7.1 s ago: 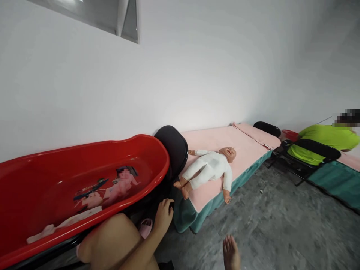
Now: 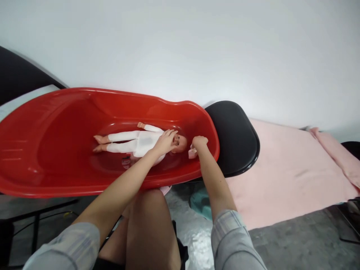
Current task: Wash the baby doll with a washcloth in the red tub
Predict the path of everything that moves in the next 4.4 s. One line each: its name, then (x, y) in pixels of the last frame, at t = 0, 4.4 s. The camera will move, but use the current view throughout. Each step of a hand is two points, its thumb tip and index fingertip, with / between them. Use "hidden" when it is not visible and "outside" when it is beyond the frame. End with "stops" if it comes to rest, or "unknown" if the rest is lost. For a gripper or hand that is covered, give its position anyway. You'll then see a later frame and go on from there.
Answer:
right hand: (190, 149)/(193, 145) (190, 137)/(188, 135)

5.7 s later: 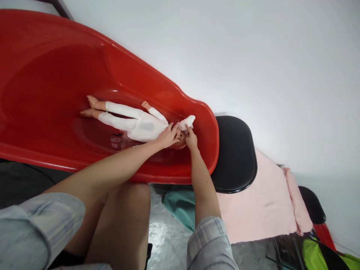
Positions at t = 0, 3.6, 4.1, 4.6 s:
small pale washcloth: (187, 122) hidden hidden (171, 129)
right hand: (187, 135)/(185, 125) (172, 148)/(179, 127) stops

